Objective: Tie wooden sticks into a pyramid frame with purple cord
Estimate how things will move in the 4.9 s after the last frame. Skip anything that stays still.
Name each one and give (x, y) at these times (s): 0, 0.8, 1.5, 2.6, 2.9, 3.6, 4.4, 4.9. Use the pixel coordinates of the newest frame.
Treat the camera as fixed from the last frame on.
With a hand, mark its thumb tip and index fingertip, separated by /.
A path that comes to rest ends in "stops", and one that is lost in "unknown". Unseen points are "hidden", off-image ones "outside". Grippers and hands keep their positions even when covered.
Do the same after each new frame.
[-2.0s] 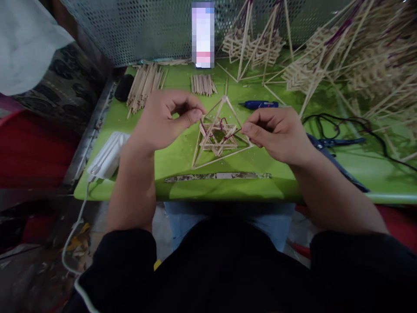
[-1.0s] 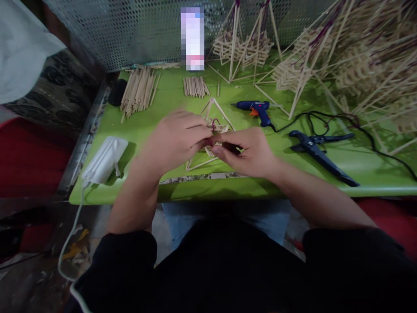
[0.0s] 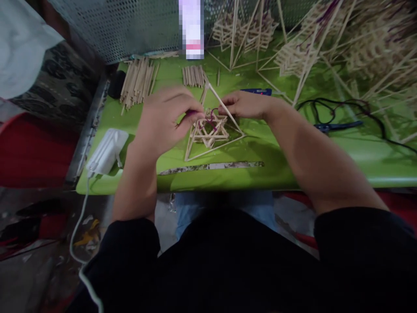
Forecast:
left hand: (203, 110)/(201, 117) (203, 104)/(197, 97) (227, 118)/(223, 108) (205, 97)/(199, 102) (203, 100)/(198, 102) (213, 113)/(211, 116) (216, 104)/(217, 109) (217, 99)/(215, 107)
right hand: (213, 116)/(220, 116) (206, 85)/(225, 96) (207, 87)/(226, 96) (204, 90)/(230, 100) (209, 84)/(237, 97) (213, 107)/(218, 114) (223, 105)/(221, 113) (234, 129)/(229, 124)

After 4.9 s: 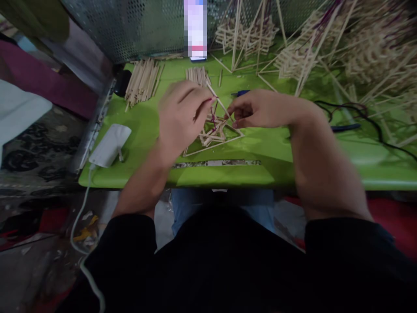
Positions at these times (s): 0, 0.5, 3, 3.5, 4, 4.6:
purple cord: (214, 119) (215, 112) (207, 92) (205, 82) (203, 81) (205, 86)
wooden stick pyramid frame with star lattice: (212, 131) (212, 131) (205, 115) (207, 118) stops
left hand: (215, 96)/(214, 105) (212, 96)/(211, 98) (205, 66)/(206, 67) (192, 77)/(187, 65) (195, 72)/(196, 77) (204, 81)/(200, 75)
right hand: (232, 128)/(228, 122) (230, 128)/(236, 123) (200, 89)/(206, 86) (201, 81)/(202, 80) (200, 75)/(198, 78) (210, 67)/(191, 75)

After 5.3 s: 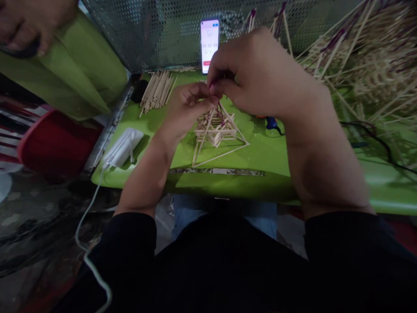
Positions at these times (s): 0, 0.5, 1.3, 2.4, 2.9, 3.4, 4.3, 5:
purple cord: (216, 103) (218, 105) (221, 114) (223, 135) (223, 135) (223, 135) (221, 133) (219, 136)
wooden stick pyramid frame with star lattice: (217, 130) (217, 130) (218, 137) (216, 139) stops
left hand: (218, 98)/(214, 98) (221, 97)/(214, 98) (204, 106)/(200, 109) (207, 132)/(201, 136) (205, 141)/(197, 140) (206, 141)/(197, 142) (210, 133)/(208, 130) (194, 128)/(193, 129)
right hand: (222, 86)/(208, 93) (221, 85)/(210, 89) (216, 101)/(218, 106) (229, 138)/(221, 133) stops

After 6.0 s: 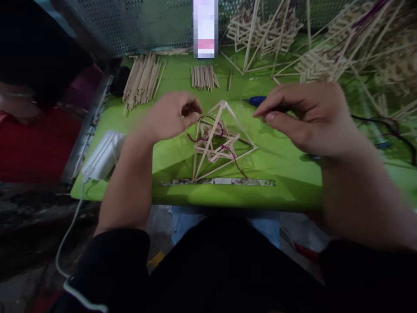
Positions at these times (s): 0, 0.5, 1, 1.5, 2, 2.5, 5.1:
left hand: (195, 117)/(199, 117) (220, 129)/(224, 97) (227, 133)/(227, 110) (226, 133)/(227, 113) (221, 133)/(224, 116) (222, 133)/(227, 115) (198, 89)/(194, 109)
right hand: (260, 114)/(254, 121) (236, 141)/(229, 131) (234, 139)/(231, 133) (232, 139)/(235, 140) (233, 140)/(230, 136) (234, 134)/(237, 137) (253, 127)/(246, 121)

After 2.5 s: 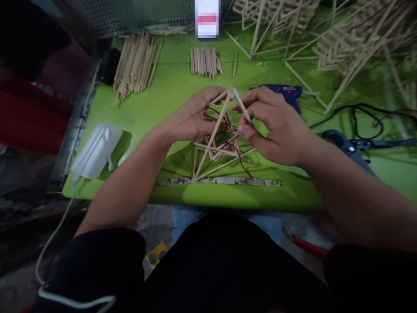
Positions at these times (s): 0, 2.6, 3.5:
wooden stick pyramid frame with star lattice: (219, 137) (222, 145) (220, 138)
left hand: (225, 128)/(231, 106) (198, 72)/(193, 99) (215, 132)/(225, 101)
right hand: (239, 129)/(243, 132) (273, 123)/(260, 114) (243, 137)/(246, 137)

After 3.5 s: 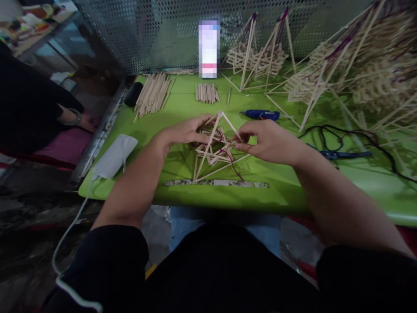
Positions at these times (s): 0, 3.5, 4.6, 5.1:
right hand: (234, 146)/(237, 147) (224, 147)/(227, 147) stops

